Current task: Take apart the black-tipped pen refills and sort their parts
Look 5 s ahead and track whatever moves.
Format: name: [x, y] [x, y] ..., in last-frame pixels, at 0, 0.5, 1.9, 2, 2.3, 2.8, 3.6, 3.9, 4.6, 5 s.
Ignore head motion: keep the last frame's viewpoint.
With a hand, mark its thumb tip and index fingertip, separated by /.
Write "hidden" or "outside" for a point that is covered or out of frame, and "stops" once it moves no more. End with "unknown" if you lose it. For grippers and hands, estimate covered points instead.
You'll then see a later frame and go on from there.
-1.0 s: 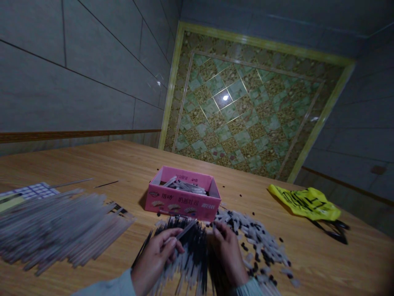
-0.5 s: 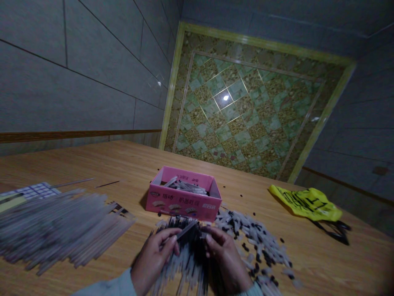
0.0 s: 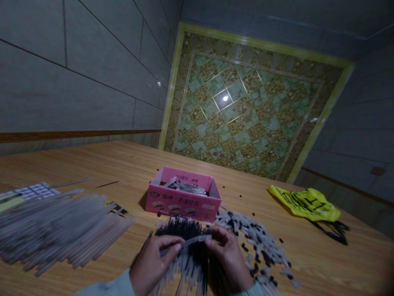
translucent pen barrel: [183, 244] [183, 246] [194, 227] [193, 228] [192, 229] [191, 229] [194, 187] hidden hidden hidden
translucent pen barrel: hidden hidden hidden hidden hidden hidden [151, 214] [173, 226] [178, 234] [176, 231]
left hand: [181, 245]/[186, 244] [181, 249]/[187, 248] [135, 218]/[131, 212] [128, 211]/[120, 200] [125, 212]/[115, 207] [141, 228]/[133, 229] [147, 222]/[148, 225] [178, 229]/[176, 232] [183, 240]/[180, 244] [184, 240]/[179, 243]
right hand: [206, 242]/[208, 233] [204, 240]/[202, 239] [216, 225]/[214, 242] [215, 225]/[213, 243] [216, 225]/[209, 242] [215, 226]/[213, 246] [212, 180]/[209, 181] [218, 220]/[216, 220] [229, 263]/[226, 258] [220, 251]/[219, 254]

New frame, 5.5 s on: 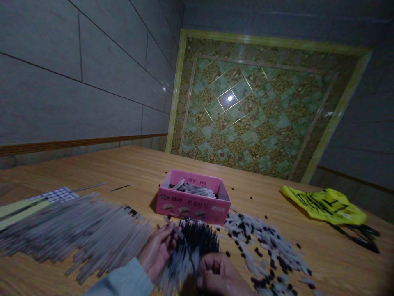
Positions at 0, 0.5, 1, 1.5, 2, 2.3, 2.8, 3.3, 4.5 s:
translucent pen barrel: [174, 228] [176, 227] [184, 239] [180, 232] [180, 234] [182, 236] stops
black-tipped pen refill: [193, 263] [200, 269] [203, 258] hidden hidden hidden hidden hidden hidden
left hand: [175, 228]/[175, 226] [181, 225]/[179, 229] [189, 238]/[188, 240] [179, 234]/[181, 231] [184, 233]/[184, 235] [188, 234]/[187, 239] [190, 233]/[187, 237] [190, 236]/[185, 237] [191, 237]/[183, 237]
right hand: [202, 283]/[204, 285] [201, 273]/[207, 280] [215, 239]/[214, 247] [235, 250]/[229, 247] [205, 256]/[206, 253] [205, 260]/[207, 251] [207, 251]/[206, 248] [202, 257]/[204, 252] [206, 256]/[202, 256]

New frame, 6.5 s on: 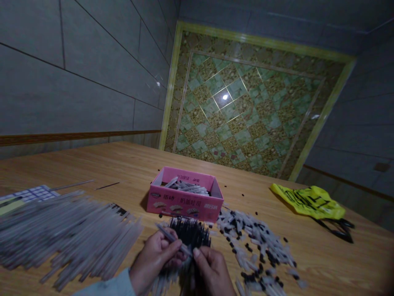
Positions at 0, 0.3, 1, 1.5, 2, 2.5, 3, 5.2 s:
translucent pen barrel: [174, 241] [174, 238] [190, 247] [191, 249] [186, 256] [186, 258] [206, 215] hidden
translucent pen cap: hidden hidden [222, 232] [211, 237] [205, 248] [200, 253] hidden hidden
left hand: [184, 240]/[176, 239] [182, 235]/[180, 237] [187, 247]/[191, 260] [186, 248]/[190, 264] [183, 254]/[183, 272] [186, 264]/[186, 277] [142, 236]/[139, 232] [165, 223]/[165, 225]
right hand: [193, 248]/[195, 271] [214, 239]/[206, 232] [223, 227]/[220, 226] [211, 235]/[208, 235] [206, 248]/[204, 247] [202, 247]/[206, 256] [224, 225]/[224, 224] unknown

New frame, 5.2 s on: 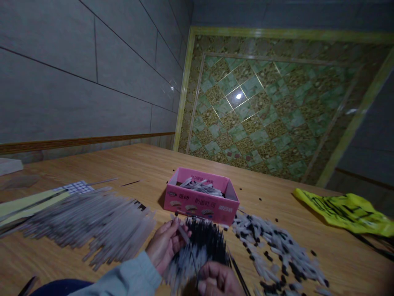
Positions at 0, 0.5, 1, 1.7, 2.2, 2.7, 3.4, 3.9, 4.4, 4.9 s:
translucent pen barrel: [181, 230] [182, 229] [183, 230] [186, 228] [187, 230] [189, 233] [190, 240] stops
left hand: [181, 221]/[181, 222] [185, 220]/[182, 221] [187, 221]/[185, 224] [183, 228]/[185, 224] [186, 229]/[188, 229] [187, 229]/[188, 229] [196, 233]/[193, 239] [197, 234]/[192, 239] [198, 235]/[191, 240] [199, 235]/[189, 237]

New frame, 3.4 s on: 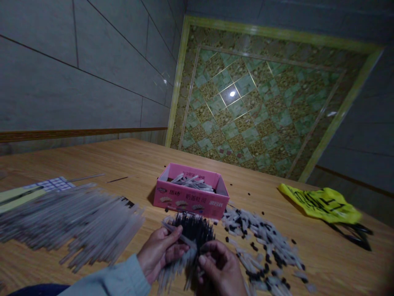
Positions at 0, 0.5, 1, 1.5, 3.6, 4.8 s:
translucent pen barrel: [179, 235] [180, 236] [180, 236] [181, 237] [182, 237] [197, 247]
left hand: [185, 228]/[183, 234] [187, 229]/[181, 234] [187, 230]/[180, 235] [188, 230]/[178, 233] [190, 233]/[182, 233] [193, 251]/[199, 252]
right hand: [201, 257]/[204, 253] [200, 257]/[204, 254] [199, 259]/[203, 254] [202, 258]/[202, 257] [204, 249]/[202, 270] [218, 239]/[220, 238]

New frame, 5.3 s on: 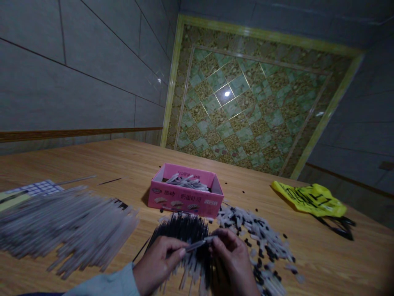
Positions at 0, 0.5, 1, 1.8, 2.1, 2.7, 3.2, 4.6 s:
translucent pen barrel: [191, 247] [190, 251] [193, 251] [193, 229] [201, 222] [208, 186] hidden hidden
translucent pen cap: [209, 239] [204, 248] hidden hidden hidden hidden hidden hidden
left hand: [186, 250]/[191, 251] [185, 253]/[186, 266] [183, 253]/[192, 258] [168, 222]/[172, 217] [131, 230]/[132, 225] [130, 236]/[138, 231] [139, 238]/[141, 234] [173, 226]/[174, 219]
right hand: [212, 238]/[214, 235] [207, 250]/[203, 248] [211, 239]/[208, 264] [214, 236]/[213, 243] [220, 232]/[218, 239] [222, 192]/[220, 196] [220, 236]/[217, 236] [185, 274]/[188, 275]

